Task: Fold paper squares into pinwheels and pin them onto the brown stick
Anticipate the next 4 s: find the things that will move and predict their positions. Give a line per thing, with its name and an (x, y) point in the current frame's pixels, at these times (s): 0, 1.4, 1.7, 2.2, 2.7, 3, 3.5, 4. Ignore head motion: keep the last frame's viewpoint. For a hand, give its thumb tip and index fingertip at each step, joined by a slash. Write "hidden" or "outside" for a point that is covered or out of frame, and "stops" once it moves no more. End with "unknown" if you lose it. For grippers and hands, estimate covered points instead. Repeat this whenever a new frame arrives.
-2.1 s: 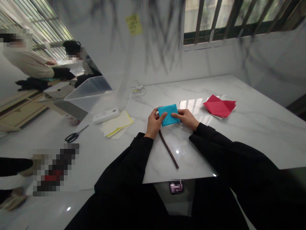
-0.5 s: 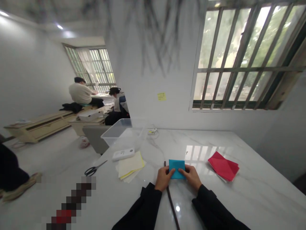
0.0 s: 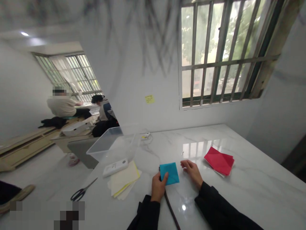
folded blue paper square: (169, 173) (170, 171) (171, 171) (171, 171) (173, 172) (175, 173) stops
small metal pin: hidden (186, 153) (191, 160) (192, 162) (192, 162) (186, 167) (187, 165) hidden
left hand: (169, 172)/(170, 175) (169, 171)/(168, 176) (170, 171)/(169, 174) (170, 171)/(170, 175) (172, 172)/(171, 174) (174, 173)/(174, 174) stops
right hand: (182, 162)/(180, 165) (186, 153)/(186, 154) (191, 159)/(191, 160) (191, 160)/(191, 161) (192, 161)/(192, 159) (187, 165)/(186, 163) (188, 165)/(188, 162) (180, 174)/(180, 174)

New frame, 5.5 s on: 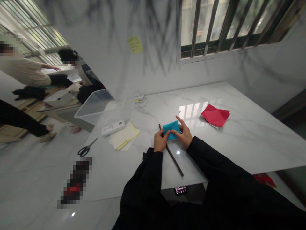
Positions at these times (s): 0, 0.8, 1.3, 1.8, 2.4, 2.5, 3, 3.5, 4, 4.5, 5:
folded blue paper square: (171, 130) (172, 130) (171, 131) (174, 129) (178, 129) (178, 128) (180, 130) (180, 131) (178, 132) (181, 125) (176, 115)
brown stick: (172, 156) (172, 156) (172, 156) (172, 152) (158, 150) (159, 151) (162, 150) (163, 149) (163, 151) (165, 149) (161, 144)
left hand: (171, 131)/(171, 129) (171, 131)/(171, 130) (171, 131)/(170, 131) (161, 127)/(164, 127) (162, 128)/(161, 124) (163, 127)/(162, 124) (172, 130)/(171, 127) (175, 133)/(175, 130) (175, 134)/(176, 131) (174, 136)/(176, 130) (169, 134)/(168, 126)
right hand: (171, 131)/(175, 118) (171, 131)/(175, 128) (171, 131)/(174, 128) (173, 129)/(173, 127) (178, 129)/(178, 128) (178, 128)/(178, 127) (179, 128)/(177, 129) (180, 129)/(179, 129) (178, 131)/(178, 128) (181, 125)/(181, 119) (187, 121)/(191, 110)

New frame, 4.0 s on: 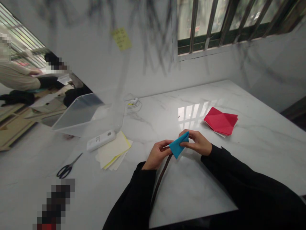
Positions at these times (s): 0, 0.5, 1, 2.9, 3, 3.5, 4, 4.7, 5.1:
folded blue paper square: (179, 145) (182, 135) (175, 123) (170, 120) (172, 119) (176, 121) stops
brown stick: (161, 174) (163, 169) (158, 161) (159, 157) (160, 159) stops
left hand: (175, 149)/(176, 143) (175, 151)/(176, 141) (168, 147)/(167, 136) (166, 141)/(165, 131) (167, 141)/(165, 131) (167, 143)/(167, 132) (168, 145)/(167, 134) stops
right hand: (179, 145)/(179, 140) (183, 136)/(181, 127) (189, 129)/(193, 114) outside outside (195, 129)/(191, 125) (195, 126)/(191, 123) (193, 128)/(188, 124) (193, 128)/(189, 123)

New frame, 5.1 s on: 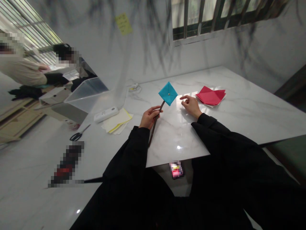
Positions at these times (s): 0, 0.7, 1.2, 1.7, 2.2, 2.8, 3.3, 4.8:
right hand: (183, 103)/(180, 100) (184, 103)/(182, 95) (183, 103)/(184, 90) (180, 107)/(178, 111) (178, 109)/(175, 108) (176, 110)/(175, 114) (176, 110)/(175, 114) (179, 109)/(178, 113)

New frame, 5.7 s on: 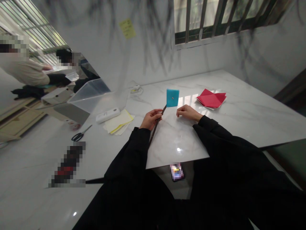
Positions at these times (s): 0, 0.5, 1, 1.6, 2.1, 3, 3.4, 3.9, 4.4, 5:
right hand: (179, 113)/(179, 117) (179, 112)/(178, 116) (178, 112)/(178, 115) (177, 120)/(175, 123) (183, 105)/(184, 100) (179, 112)/(178, 115) (182, 108)/(179, 104) (179, 110)/(177, 108) (178, 121)/(175, 122) (177, 117)/(174, 118)

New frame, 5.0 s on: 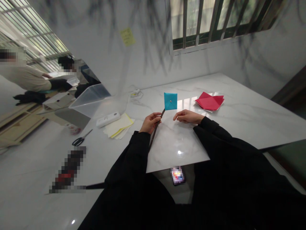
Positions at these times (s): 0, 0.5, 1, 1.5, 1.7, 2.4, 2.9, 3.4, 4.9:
right hand: (177, 120)/(174, 121) (186, 107)/(183, 107) (184, 111)/(181, 108) (183, 108)/(181, 108) (185, 107)/(182, 107) (187, 106)/(186, 99) (176, 118)/(175, 122) (177, 116)/(174, 118) (174, 121)/(173, 122)

